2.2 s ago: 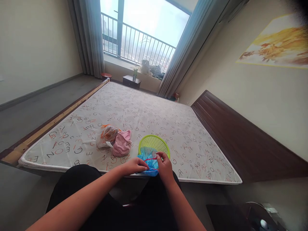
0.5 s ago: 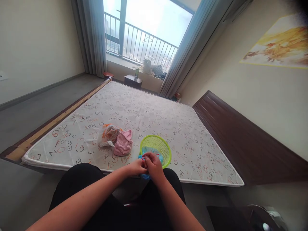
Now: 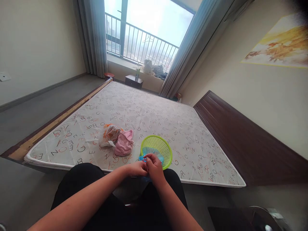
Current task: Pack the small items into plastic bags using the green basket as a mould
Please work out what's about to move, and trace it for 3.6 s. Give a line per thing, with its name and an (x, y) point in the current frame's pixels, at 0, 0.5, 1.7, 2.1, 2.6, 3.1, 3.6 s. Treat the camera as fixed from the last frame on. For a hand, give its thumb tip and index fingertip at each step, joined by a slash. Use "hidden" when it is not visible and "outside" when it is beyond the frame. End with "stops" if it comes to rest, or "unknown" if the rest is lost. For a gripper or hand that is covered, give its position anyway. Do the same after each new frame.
right hand: (146, 157)/(145, 158) (149, 158)/(146, 158) (152, 159)/(152, 153) (155, 157)/(153, 158) (141, 168)/(137, 168) (145, 164)/(146, 153) (150, 154)/(145, 157)

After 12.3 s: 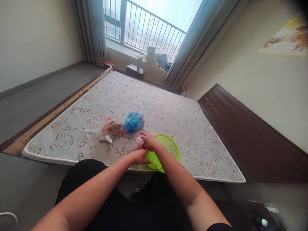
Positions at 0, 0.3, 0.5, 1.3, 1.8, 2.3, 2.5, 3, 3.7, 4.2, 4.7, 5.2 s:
pink cloth: (141, 140) (143, 142) (137, 146) (136, 145) (142, 154) stops
left hand: (151, 164)/(153, 151) (150, 165)/(152, 154) (149, 165)/(151, 151) (148, 166)/(150, 153) (149, 162)/(152, 148) (142, 146)/(145, 138) (142, 137)/(141, 131) (136, 138)/(132, 133) (132, 129)/(129, 126) unknown
right hand: (144, 145)/(141, 138) (143, 146)/(142, 141) (138, 146)/(140, 142) (139, 141)/(139, 142) (180, 163)/(177, 162) (180, 174)/(178, 172) (180, 174)/(178, 173) (181, 173)/(178, 174) (178, 173)/(176, 174) (178, 173)/(175, 174) (176, 172)/(173, 173) (160, 164)/(156, 163)

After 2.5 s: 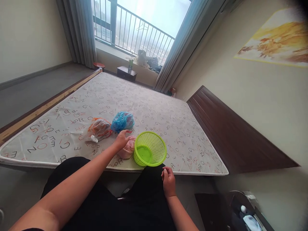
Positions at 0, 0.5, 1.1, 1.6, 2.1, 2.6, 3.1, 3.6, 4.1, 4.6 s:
blue drawstring plastic bag: (123, 122) (123, 122) (123, 121) (122, 122) (122, 124) (121, 126) (122, 130) (122, 131) stops
left hand: (129, 136)/(128, 131) (123, 137)/(121, 133) (120, 129)/(117, 127) unknown
right hand: (165, 169)/(163, 169) (165, 168)/(163, 169) (163, 168)/(161, 169) (162, 168)/(160, 169) (160, 167)/(158, 169) (143, 160)/(141, 159) (126, 146)/(129, 138) (131, 143)/(132, 138) (133, 143)/(133, 140) (135, 142)/(135, 142)

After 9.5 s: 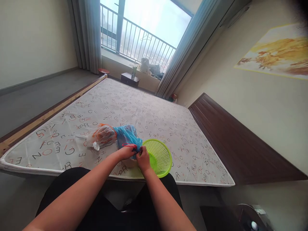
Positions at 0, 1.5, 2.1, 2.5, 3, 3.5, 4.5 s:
right hand: (140, 154)/(139, 149) (140, 151)/(139, 149) (142, 151)/(139, 151) (139, 159)/(138, 160) (153, 151)/(154, 156) (141, 154)/(140, 150) (134, 155)/(135, 154)

